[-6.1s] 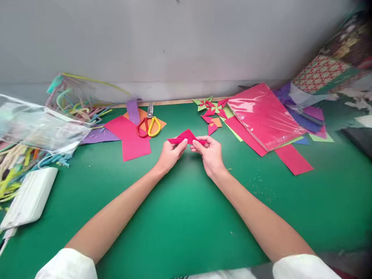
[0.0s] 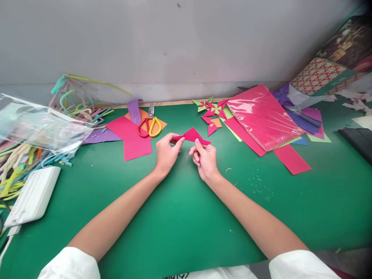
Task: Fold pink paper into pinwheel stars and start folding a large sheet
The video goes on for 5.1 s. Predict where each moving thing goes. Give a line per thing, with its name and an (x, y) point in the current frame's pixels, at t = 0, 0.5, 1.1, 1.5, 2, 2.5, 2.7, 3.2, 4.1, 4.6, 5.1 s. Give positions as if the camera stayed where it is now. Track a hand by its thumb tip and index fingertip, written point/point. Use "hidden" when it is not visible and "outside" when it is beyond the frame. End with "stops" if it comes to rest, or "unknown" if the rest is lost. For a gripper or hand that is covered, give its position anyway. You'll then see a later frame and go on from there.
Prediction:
folded pink paper: (192, 136) (200, 132) (181, 128) (187, 133) (183, 130) (192, 135) (191, 134) (193, 133) (190, 147) (183, 141) (184, 144)
left hand: (185, 138)/(182, 139) (193, 147)/(190, 147) (179, 134)/(181, 142) (185, 138)/(187, 145) (181, 136)/(181, 146) (189, 141)/(189, 149) (188, 139)/(189, 146) (182, 135)/(187, 142) (191, 144)/(189, 134) (184, 138)/(182, 125) (186, 141)/(182, 123)
right hand: (197, 137)/(193, 151) (205, 134)/(202, 151) (195, 141)/(192, 133) (179, 154)/(182, 129) (187, 146)/(194, 123) (191, 140)/(190, 143) (194, 139)/(194, 140) (196, 138)/(197, 139) (191, 144)/(190, 145) (191, 148)/(183, 146) (189, 151)/(184, 148)

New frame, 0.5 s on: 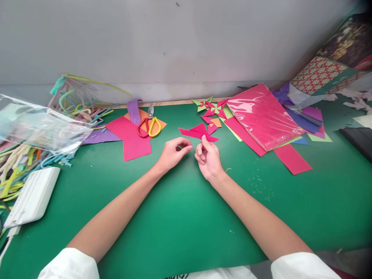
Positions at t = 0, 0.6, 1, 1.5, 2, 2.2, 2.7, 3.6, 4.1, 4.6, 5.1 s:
folded pink paper: (199, 132) (181, 128) (187, 133) (182, 131) (191, 135) (191, 134) (192, 133) (189, 147) (182, 142) (183, 144) (185, 140)
left hand: (193, 147)/(190, 148) (179, 134)/(181, 142) (184, 139)/(186, 145) (180, 136)/(180, 146) (189, 141)/(188, 149) (187, 139)/(188, 146) (182, 135)/(186, 142) (191, 144)/(189, 134) (184, 138)/(181, 126) (186, 141)/(181, 123) (187, 142)/(189, 137)
right hand: (204, 135)/(202, 151) (194, 141)/(192, 133) (178, 154)/(182, 129) (187, 146)/(194, 123) (190, 140)/(190, 143) (193, 139)/(194, 140) (196, 138)/(196, 139) (191, 144)/(190, 145) (191, 149)/(182, 146) (188, 152)/(183, 148) (188, 146)/(190, 146)

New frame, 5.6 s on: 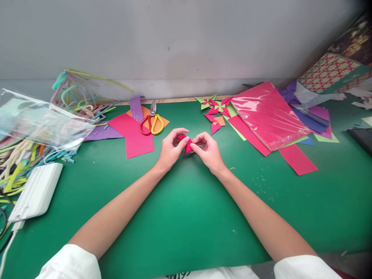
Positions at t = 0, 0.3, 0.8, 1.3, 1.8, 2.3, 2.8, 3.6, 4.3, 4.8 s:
folded pink paper: (187, 145) (189, 145) (190, 146) (191, 146) (194, 150) (194, 150) (194, 150) (194, 150) (198, 140) (195, 141)
left hand: (190, 138)/(188, 132) (189, 139)/(188, 134) (190, 139)/(190, 135) (188, 138)/(188, 137) (192, 142)/(191, 139) (192, 142)/(191, 140) (193, 142)/(191, 138) (190, 142)/(192, 137) (188, 137)/(187, 134) (196, 143)/(194, 142)
right hand: (190, 144)/(196, 143) (190, 143)/(195, 139) (191, 141)/(194, 145) (192, 142)/(194, 143) (193, 143)/(193, 140) (193, 142)/(193, 141) (193, 142)/(194, 141) (193, 143)/(193, 140) (201, 136)/(202, 138) (199, 139)/(198, 140)

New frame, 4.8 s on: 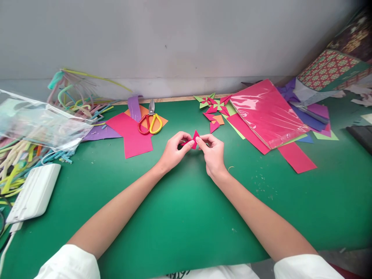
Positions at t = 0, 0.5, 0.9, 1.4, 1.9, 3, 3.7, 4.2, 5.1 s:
folded pink paper: (194, 140) (191, 142) (195, 149) (198, 134) (194, 138) (193, 138) stops
left hand: (194, 142)/(193, 141) (192, 142)/(191, 145) (197, 149)/(195, 152) (194, 144)/(191, 126) (191, 145)/(195, 132) (188, 143)/(192, 127) (187, 134)/(189, 140) (192, 138)/(188, 146) (192, 137)/(187, 146)
right hand: (197, 138)/(197, 140) (194, 139)/(194, 142) (195, 148)/(200, 151) (203, 137)/(207, 142) (198, 139)/(204, 145) (196, 140)/(202, 147) (199, 136)/(204, 142) (196, 137)/(201, 141) (195, 137)/(199, 141)

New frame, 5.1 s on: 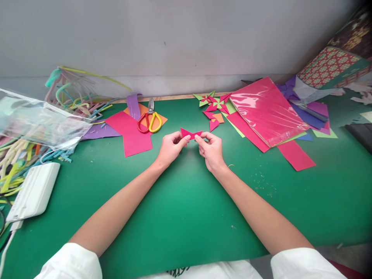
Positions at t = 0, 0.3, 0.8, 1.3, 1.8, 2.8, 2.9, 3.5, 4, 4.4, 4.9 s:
folded pink paper: (191, 135) (190, 135) (187, 153) (186, 152) (186, 153) (187, 152) (187, 152) (186, 153) (187, 150) (194, 139) (191, 138)
left hand: (191, 136)/(186, 145) (192, 137)/(188, 144) (194, 142)/(190, 145) (191, 142)/(188, 144) (191, 142)/(188, 144) (191, 142)/(188, 144) (192, 142)/(188, 144) (192, 142)/(188, 144) (191, 137)/(189, 141) (190, 134)/(187, 138) (194, 141)/(189, 129)
right hand: (195, 135)/(199, 140) (195, 135)/(201, 140) (189, 148)/(195, 151) (188, 147)/(192, 150) (188, 146)/(193, 150) (188, 146)/(193, 149) (188, 146)/(193, 149) (188, 146)/(193, 149) (188, 144)/(195, 148) (197, 133)/(202, 139) (197, 133)/(200, 139)

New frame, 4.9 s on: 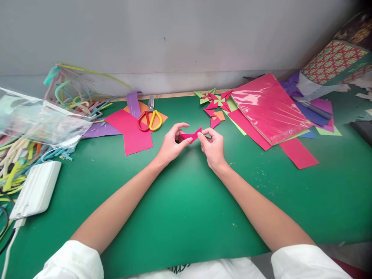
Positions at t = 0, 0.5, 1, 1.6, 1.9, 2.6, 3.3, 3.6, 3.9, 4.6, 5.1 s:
left hand: (194, 139)/(190, 127) (189, 135)/(187, 127) (188, 134)/(186, 128) (187, 134)/(185, 131) (190, 135)/(187, 128) (193, 140)/(190, 133) (192, 138)/(192, 141) (193, 139)/(194, 142) (188, 132)/(189, 137) (197, 138)/(195, 137) (198, 138)/(195, 139)
right hand: (198, 131)/(201, 137) (199, 130)/(203, 136) (199, 131)/(202, 136) (199, 131)/(203, 136) (199, 131)/(202, 136) (196, 133)/(199, 138) (193, 135)/(194, 139) (191, 136)/(195, 140) (200, 130)/(206, 137) stops

